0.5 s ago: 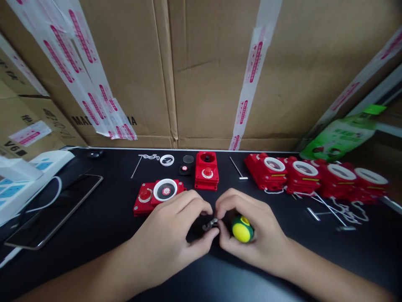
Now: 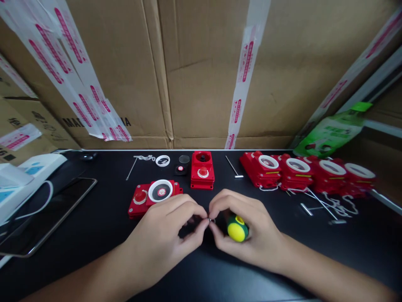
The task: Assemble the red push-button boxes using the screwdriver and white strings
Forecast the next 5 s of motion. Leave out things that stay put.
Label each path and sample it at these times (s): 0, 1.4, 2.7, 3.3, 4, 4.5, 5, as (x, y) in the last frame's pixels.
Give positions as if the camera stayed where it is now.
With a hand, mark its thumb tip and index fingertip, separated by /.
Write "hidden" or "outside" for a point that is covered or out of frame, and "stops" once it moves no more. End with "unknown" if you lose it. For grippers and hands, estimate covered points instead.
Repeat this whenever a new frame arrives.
green and yellow screwdriver: (237, 228) (231, 248) (232, 233) (229, 239) (231, 238) (234, 238) (235, 233)
white string: (210, 220) hidden (204, 223) (205, 229) (203, 227) (204, 225) (204, 230)
left hand: (200, 218)/(205, 221) (192, 229)/(199, 233) (192, 223)/(199, 227) (193, 230)/(200, 234) (190, 227)/(197, 228) (193, 229)/(198, 228) (207, 219)/(208, 223)
right hand: (213, 226)/(213, 222) (208, 239)/(207, 237) (209, 226)/(209, 225) (212, 233)/(209, 230) (209, 234)/(206, 225) (210, 230)/(206, 226) (212, 221)/(206, 220)

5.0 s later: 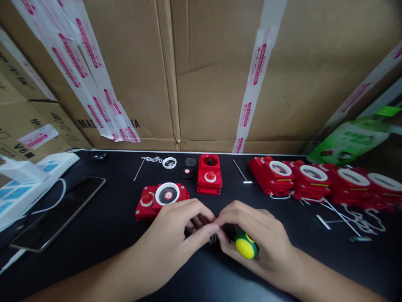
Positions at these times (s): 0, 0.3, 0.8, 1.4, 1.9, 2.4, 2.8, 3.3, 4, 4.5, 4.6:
green and yellow screwdriver: (246, 245) (245, 242) (245, 246) (242, 258) (245, 262) (250, 253) (246, 274) (246, 270) (239, 267) (243, 254) (246, 254)
left hand: (215, 227)/(216, 231) (210, 223)/(214, 230) (204, 232)/(211, 233) (202, 240)/(209, 236) (205, 235)/(213, 235) (211, 229)/(218, 233) (204, 247)/(209, 241) (205, 247)/(215, 227) (206, 245)/(217, 229) (214, 245)/(217, 237) (218, 243)/(218, 238)
right hand: (221, 230)/(215, 228) (221, 229)/(216, 227) (220, 233)/(216, 231) (221, 241)/(212, 239) (225, 240)/(215, 239) (223, 235)/(218, 234) (231, 248)/(212, 246) (225, 245)/(213, 243) (220, 245)/(215, 245) (223, 243)/(219, 240) (225, 241)/(220, 239)

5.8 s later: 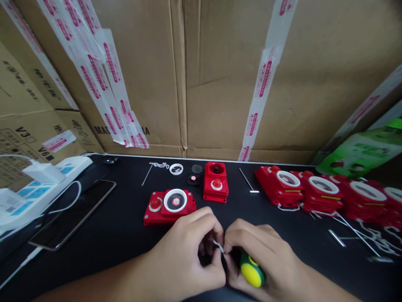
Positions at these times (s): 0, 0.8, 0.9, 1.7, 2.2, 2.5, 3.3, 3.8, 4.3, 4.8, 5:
green and yellow screwdriver: (252, 271) (249, 267) (248, 265) (251, 257) (251, 258) (248, 263) (247, 267) (263, 251) (332, 187) (333, 178) (330, 178)
white string: (219, 246) (215, 244) (214, 244) (216, 237) (217, 238) (219, 247) hidden hidden (221, 248) (271, 178) (257, 176)
left hand: (213, 260)/(220, 251) (211, 255)/(214, 250) (211, 256)/(212, 251) (224, 242)/(221, 249) (224, 242)/(222, 251) (222, 256)/(222, 258) (219, 250)/(216, 263) (218, 253)/(216, 264) (234, 217)/(237, 219) (269, 146)/(270, 147) (256, 149)/(261, 151)
right hand: (229, 257)/(227, 253) (229, 254)/(226, 255) (228, 251)/(227, 253) (231, 247)/(230, 244) (233, 246)/(230, 250) (235, 252)/(230, 257) (232, 249)/(233, 264) (243, 236)/(243, 247) (305, 176)/(305, 186) (313, 169)/(311, 178) (313, 169)/(310, 178)

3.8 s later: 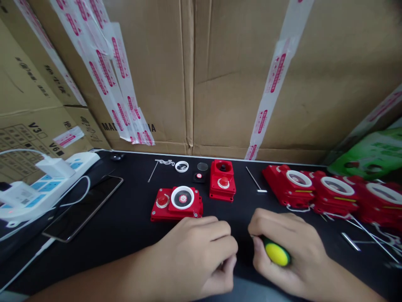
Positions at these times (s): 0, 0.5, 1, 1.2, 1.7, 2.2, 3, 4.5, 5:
green and yellow screwdriver: (276, 253) (354, 188) (355, 179) (351, 178) (340, 180) (330, 186) (318, 192) (260, 246) (277, 235)
white string: hidden (227, 240) (274, 174) (261, 174) (249, 185) (204, 130) (161, 155) (166, 162) (166, 162)
left hand: (227, 252)/(225, 263) (247, 216)/(250, 218) (284, 143)/(285, 145) (268, 147)/(273, 149) (247, 174)/(252, 179) (196, 86)/(188, 89) (157, 136)/(156, 137) (189, 222)/(200, 201) (218, 297)/outside
right hand: (254, 235)/(255, 247) (323, 176)/(322, 187) (332, 168)/(329, 178) (331, 168)/(328, 178) (318, 169)/(316, 175) (307, 174)/(305, 178) (294, 181)/(294, 184) (236, 231)/(234, 245) unknown

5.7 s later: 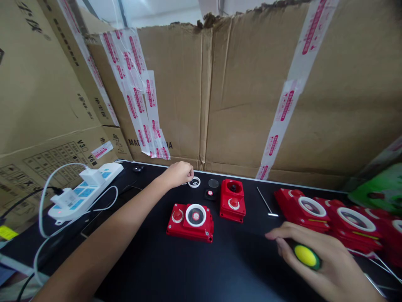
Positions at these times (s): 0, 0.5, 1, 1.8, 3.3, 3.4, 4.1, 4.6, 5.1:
green and yellow screwdriver: (306, 256) (334, 259) (383, 267) (259, 193) (244, 197) (245, 197) (239, 208) (240, 205) (238, 209)
red push-button box with white ring: (190, 221) (190, 221) (205, 229) (207, 234) (207, 235) (208, 236) (212, 247) stops
left hand: (197, 178)/(197, 172) (194, 194)/(194, 193) (199, 250)/(213, 224) (205, 260)/(211, 228) (203, 259)/(221, 227) (203, 260)/(221, 228) (207, 277)/(226, 236) stops
right hand: (277, 243)/(271, 240) (300, 237)/(298, 238) (346, 237)/(333, 247) (244, 181)/(253, 195) (232, 185)/(242, 196) (231, 186)/(240, 198) (225, 196)/(231, 201) (229, 191)/(234, 198) (229, 203)/(233, 203)

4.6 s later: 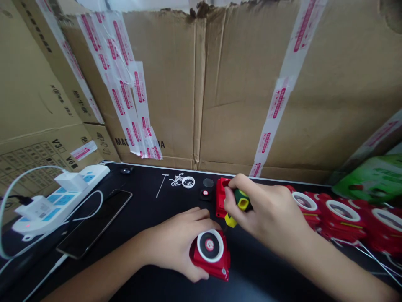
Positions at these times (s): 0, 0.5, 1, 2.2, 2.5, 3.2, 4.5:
green and yellow screwdriver: (239, 204) (238, 208) (234, 208) (238, 209) (239, 212) (242, 205) (240, 207)
right hand: (228, 190)/(233, 197) (228, 203)/(232, 202) (223, 209)/(224, 200) (224, 212)/(229, 205) (226, 214)/(228, 209) (231, 199)/(244, 191) (226, 208)/(240, 207)

